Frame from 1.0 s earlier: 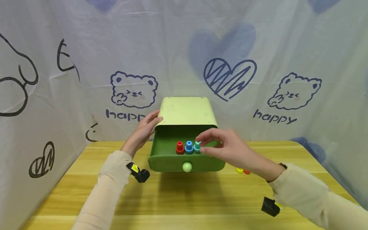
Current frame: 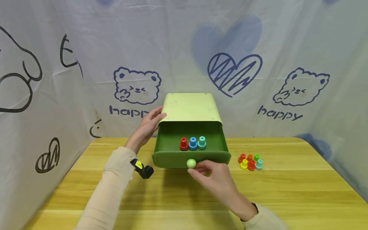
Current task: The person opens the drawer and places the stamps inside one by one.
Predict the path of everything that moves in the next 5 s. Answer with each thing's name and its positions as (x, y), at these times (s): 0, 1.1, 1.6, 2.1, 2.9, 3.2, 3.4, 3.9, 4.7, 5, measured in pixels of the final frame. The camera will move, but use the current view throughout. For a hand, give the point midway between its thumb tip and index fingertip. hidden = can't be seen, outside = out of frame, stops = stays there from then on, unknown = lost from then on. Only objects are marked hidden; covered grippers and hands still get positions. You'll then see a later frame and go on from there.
green drawer with round knob: (191, 153) (191, 136) (190, 131) stops
green drawer with round knob: hidden (189, 149) (189, 149) (189, 149) (189, 149) (190, 148) (190, 148) (190, 148) (190, 155) (191, 157)
right hand: (189, 168) (187, 146) (187, 139) (186, 134) (190, 144) (188, 151) (187, 153) (187, 154) (187, 163) (187, 166)

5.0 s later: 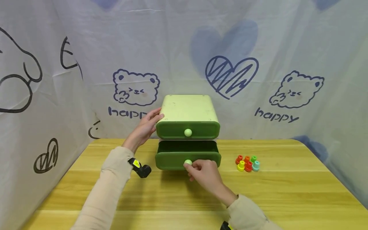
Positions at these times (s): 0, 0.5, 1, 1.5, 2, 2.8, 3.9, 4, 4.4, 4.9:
green drawer with round knob: (188, 157) (187, 161) (188, 165) stops
right hand: (185, 166) (184, 174) (184, 181) (184, 186) (184, 190) (218, 162) (252, 155) (252, 156) (251, 160) (252, 162)

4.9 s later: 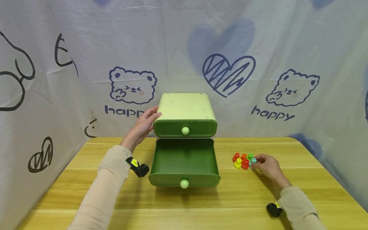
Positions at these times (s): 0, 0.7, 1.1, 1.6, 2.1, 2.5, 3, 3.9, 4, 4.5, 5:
teal stamp: (253, 163) (253, 157) (243, 153) (234, 150) (226, 146) (219, 146) (205, 146) (186, 161) (184, 162) stops
right hand: (248, 160) (248, 155) (238, 150) (230, 148) (223, 145) (216, 145) (203, 146) (185, 159) (183, 159) stops

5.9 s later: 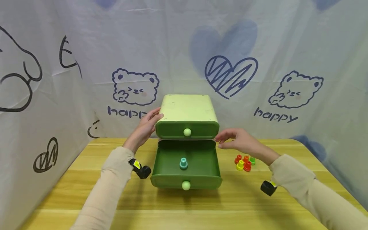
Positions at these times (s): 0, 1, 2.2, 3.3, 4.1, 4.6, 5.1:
red stamp: (247, 167) (247, 167) (247, 166) (246, 164) (239, 162) (233, 159) (229, 155)
right hand: (214, 142) (242, 156) (243, 163) (242, 161) (235, 159) (230, 157) (227, 153)

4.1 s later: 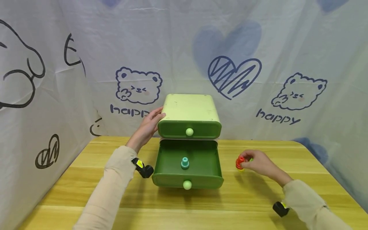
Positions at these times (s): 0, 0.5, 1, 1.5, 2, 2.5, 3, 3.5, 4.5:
red stamp: (241, 162) (235, 160) (232, 155) (225, 152) (216, 151) (209, 155) (200, 161) (194, 162) (193, 164)
right hand: (236, 160) (232, 158) (229, 154) (223, 150) (213, 150) (207, 154) (198, 160) (193, 160) (193, 158)

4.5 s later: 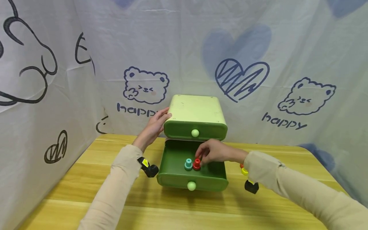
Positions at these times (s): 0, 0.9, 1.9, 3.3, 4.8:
yellow stamp: (245, 171) (245, 171) (245, 171) (246, 171) (235, 166)
right hand: (198, 159) (224, 149) (242, 160) (240, 168) (230, 163)

